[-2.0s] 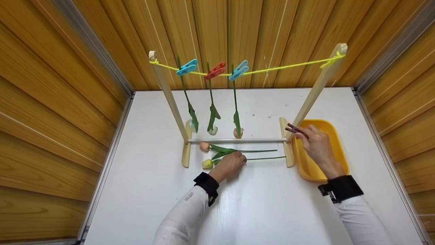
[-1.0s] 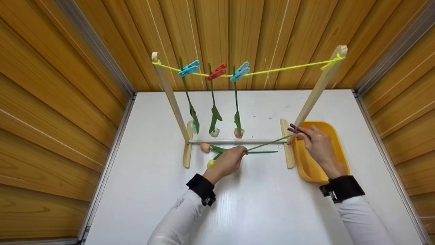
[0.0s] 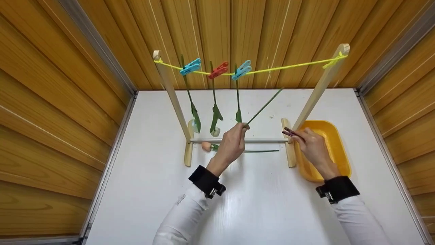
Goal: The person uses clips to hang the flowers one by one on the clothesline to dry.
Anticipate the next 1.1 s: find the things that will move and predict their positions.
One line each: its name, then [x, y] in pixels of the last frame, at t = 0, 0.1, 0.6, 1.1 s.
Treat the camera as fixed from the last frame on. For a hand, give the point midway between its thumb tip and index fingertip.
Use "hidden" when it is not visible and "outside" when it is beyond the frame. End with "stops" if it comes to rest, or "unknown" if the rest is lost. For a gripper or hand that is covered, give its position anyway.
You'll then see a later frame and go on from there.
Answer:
yellow tulip: [248, 123] [247, 120] [244, 110] [245, 109]
left hand: [251, 131] [251, 127] [249, 118] [250, 116]

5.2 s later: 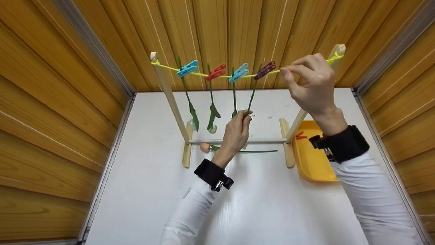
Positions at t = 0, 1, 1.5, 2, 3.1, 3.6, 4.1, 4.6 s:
red clothespin: [301, 136] [301, 136] [301, 136] [301, 136] [302, 139] [306, 146] stops
left hand: [255, 116] [247, 123] [244, 135] [240, 144] [236, 153] stops
right hand: [287, 72] [305, 110] [315, 120] [310, 135] [303, 149] [306, 157] [312, 151] [311, 149]

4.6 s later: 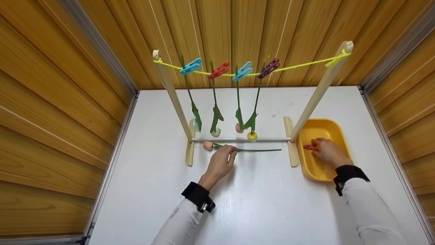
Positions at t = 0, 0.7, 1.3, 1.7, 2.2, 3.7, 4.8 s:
peach tulip: [243, 150] [243, 150] [243, 150] [243, 150] [244, 151] [248, 152] [256, 131]
red clothespin: [311, 147] [311, 147] [314, 140] [310, 139] [303, 138] [299, 134] [301, 132]
left hand: [240, 153] [248, 152] [248, 152] [248, 150] [248, 151] [249, 156] [259, 137]
right hand: [316, 148] [316, 150] [319, 144] [315, 143] [308, 142] [306, 138] [308, 138]

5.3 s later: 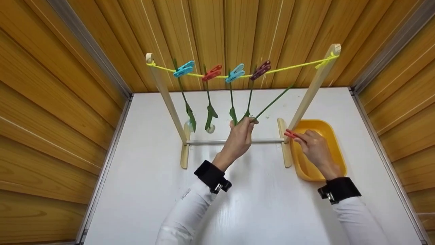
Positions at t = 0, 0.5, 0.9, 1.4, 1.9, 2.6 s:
peach tulip: [256, 118] [260, 109] [261, 107] stops
red clothespin: [292, 135] [291, 137] [291, 134] [294, 122] [300, 98] [302, 66]
left hand: [260, 125] [265, 115] stops
right hand: [299, 140] [297, 142] [297, 138] [301, 127] [308, 101] [313, 67]

